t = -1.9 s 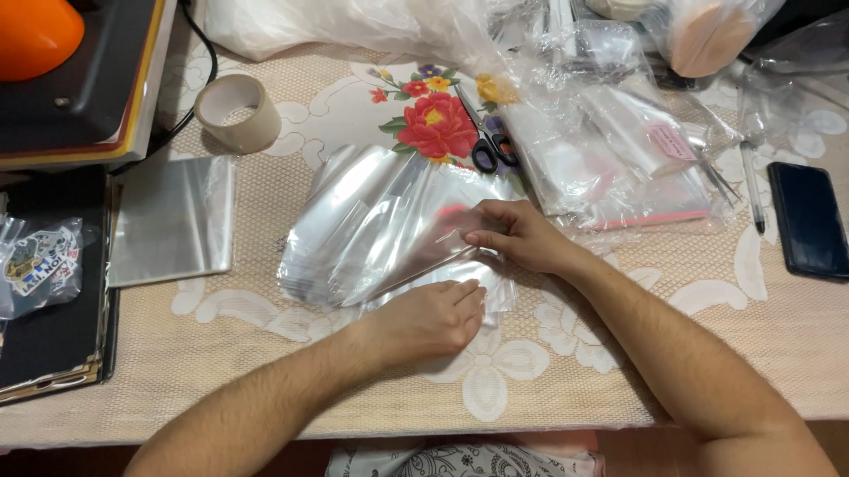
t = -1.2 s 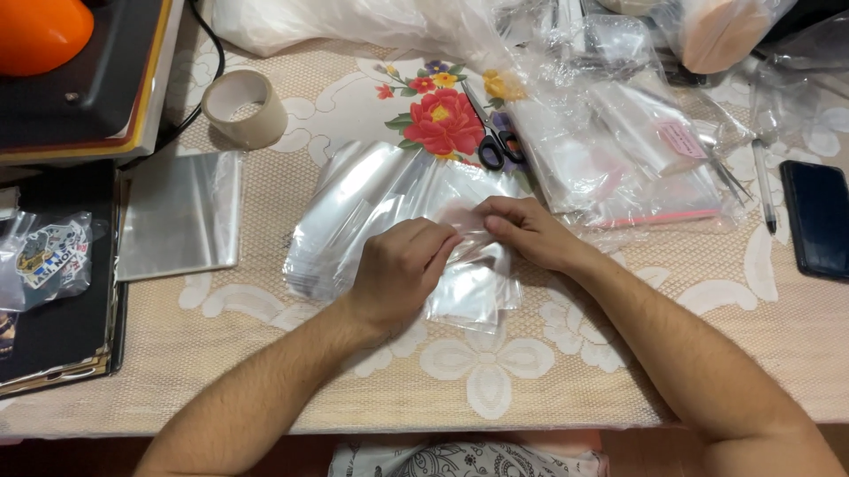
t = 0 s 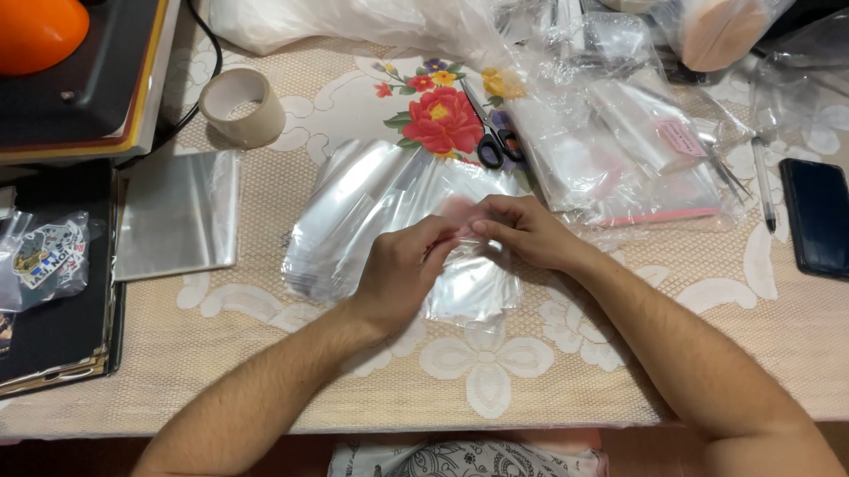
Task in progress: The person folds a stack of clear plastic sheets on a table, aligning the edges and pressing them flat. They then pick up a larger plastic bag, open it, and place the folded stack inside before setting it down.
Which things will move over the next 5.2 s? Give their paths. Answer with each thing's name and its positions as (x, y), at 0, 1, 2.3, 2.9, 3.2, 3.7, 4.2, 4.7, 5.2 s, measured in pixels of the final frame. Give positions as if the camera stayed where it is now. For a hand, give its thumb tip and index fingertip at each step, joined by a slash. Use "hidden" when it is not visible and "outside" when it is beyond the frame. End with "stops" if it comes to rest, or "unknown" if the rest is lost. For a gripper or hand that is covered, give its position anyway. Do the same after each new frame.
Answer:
left hand: (457, 244)/(460, 232) (484, 311)/(481, 308) (476, 325)/(485, 307) (469, 244)/(477, 233) (467, 212)/(470, 216) (480, 321)/(479, 329) (490, 252)/(481, 252) (473, 211)/(469, 219) (478, 314)/(480, 315)

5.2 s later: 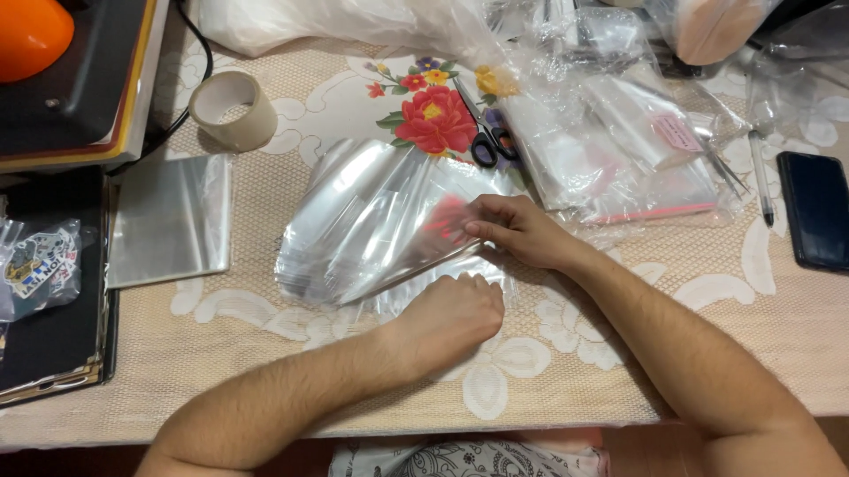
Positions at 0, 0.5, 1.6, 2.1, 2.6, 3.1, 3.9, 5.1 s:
left hand: (473, 313)/(475, 314) (465, 288)/(481, 264) (428, 233)/(436, 208) (435, 247)/(441, 233) (436, 232)/(434, 234) (448, 245)/(454, 241) (459, 267)/(473, 271) (446, 300)/(464, 283)
right hand: (465, 227)/(461, 226) (466, 229)/(461, 227) (483, 202)/(462, 222) (469, 216)/(461, 225) (473, 216)/(463, 225) (462, 227)/(459, 230) stops

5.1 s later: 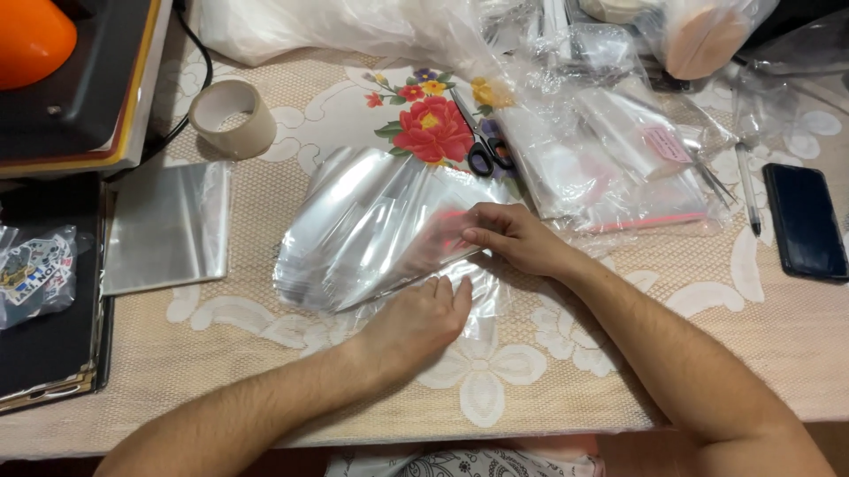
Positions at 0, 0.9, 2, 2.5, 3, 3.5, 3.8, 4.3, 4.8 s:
left hand: (442, 306)/(459, 289) (468, 324)/(475, 309) (423, 229)/(439, 216) (429, 323)/(446, 326) (451, 285)/(441, 292) (454, 313)/(460, 289) (454, 313)/(462, 286) (450, 324)/(458, 273) (449, 329)/(460, 273)
right hand: (464, 234)/(459, 237) (456, 246)/(456, 238) (458, 246)/(452, 237) (459, 241)/(460, 243) (465, 263)/(463, 258) (491, 261)/(478, 263) (480, 205)/(454, 188) (390, 178)/(419, 166) (385, 192)/(413, 195)

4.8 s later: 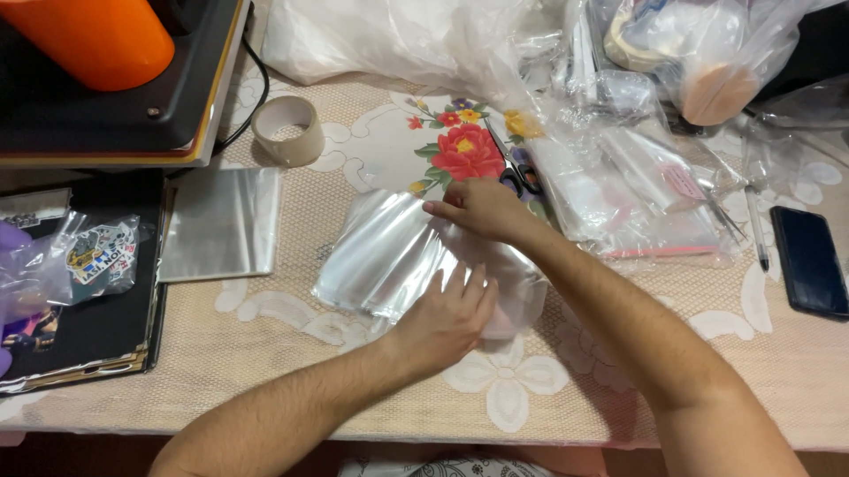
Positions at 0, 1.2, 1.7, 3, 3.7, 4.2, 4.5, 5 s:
left hand: (478, 337)/(492, 284) (491, 324)/(476, 284) (458, 254)/(454, 217) (403, 246)/(398, 212) (406, 258)/(396, 245) (376, 241)/(325, 213) (377, 255)/(330, 207) (374, 258)/(329, 207)
right hand: (426, 206)/(448, 211) (499, 239)/(485, 258) (499, 267)/(500, 262) (505, 249)/(505, 236) (497, 224)/(507, 223) (502, 239)/(514, 223) (504, 250)/(513, 232) (488, 255)/(517, 231)

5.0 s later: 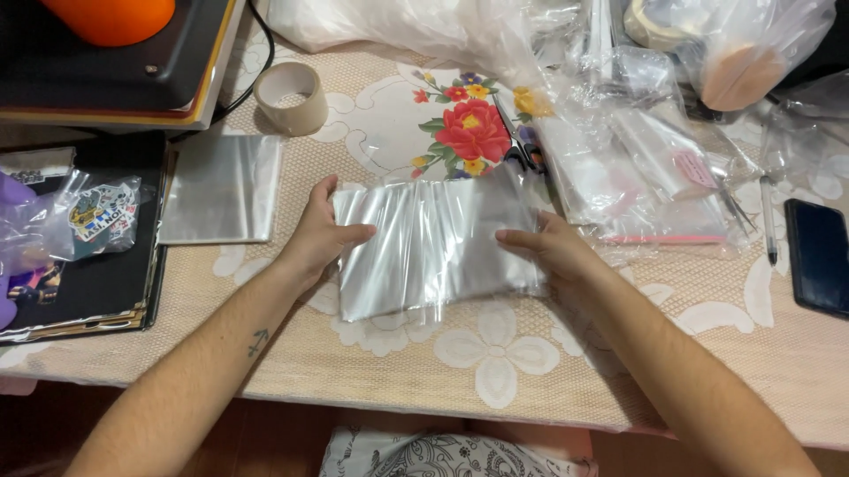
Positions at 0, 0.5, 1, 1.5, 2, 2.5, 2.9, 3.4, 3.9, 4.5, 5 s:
left hand: (370, 232)/(328, 178) (364, 219)/(346, 176) (371, 234)/(329, 173) (384, 220)/(334, 165) (376, 220)/(369, 190) (370, 215)/(366, 200) (371, 212)/(368, 197) (373, 219)/(356, 200) (473, 248)/(461, 210) (534, 302)/(546, 251) (528, 308)/(527, 263)
right hand: (485, 235)/(518, 213) (506, 231)/(511, 221) (508, 232)/(515, 226) (532, 200)/(521, 186) (479, 197)/(473, 188) (473, 227)/(487, 204) (545, 221)/(558, 200) (538, 224)/(552, 190) (538, 218)/(541, 209) (538, 216)/(533, 218) (552, 211)/(548, 215)

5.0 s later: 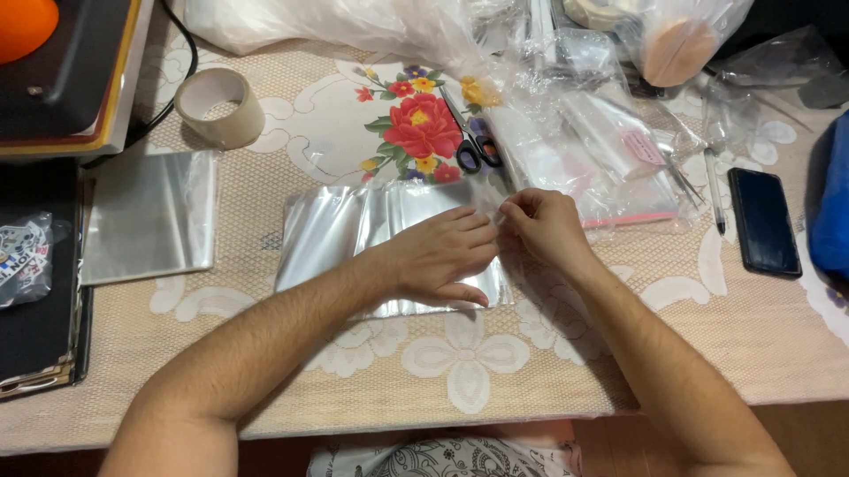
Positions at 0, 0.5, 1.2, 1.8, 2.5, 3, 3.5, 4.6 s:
single clear plastic bag: (407, 248) (409, 248) (542, 135) (392, 227) (383, 252) (393, 248) (397, 218) (581, 122)
left hand: (490, 307)/(487, 259) (486, 305)/(508, 249) (490, 272)/(493, 216) (310, 237)/(299, 214) (330, 251)/(262, 194) (419, 193)/(402, 191) (465, 143)/(451, 117) (627, 47)/(612, 65)
right hand: (506, 204)/(504, 207) (500, 209)/(501, 211) (692, 72)/(639, 71) (469, 199)/(471, 201) (444, 260)/(454, 202) (403, 316)/(399, 275) (450, 274)/(456, 234) (535, 227)/(534, 202)

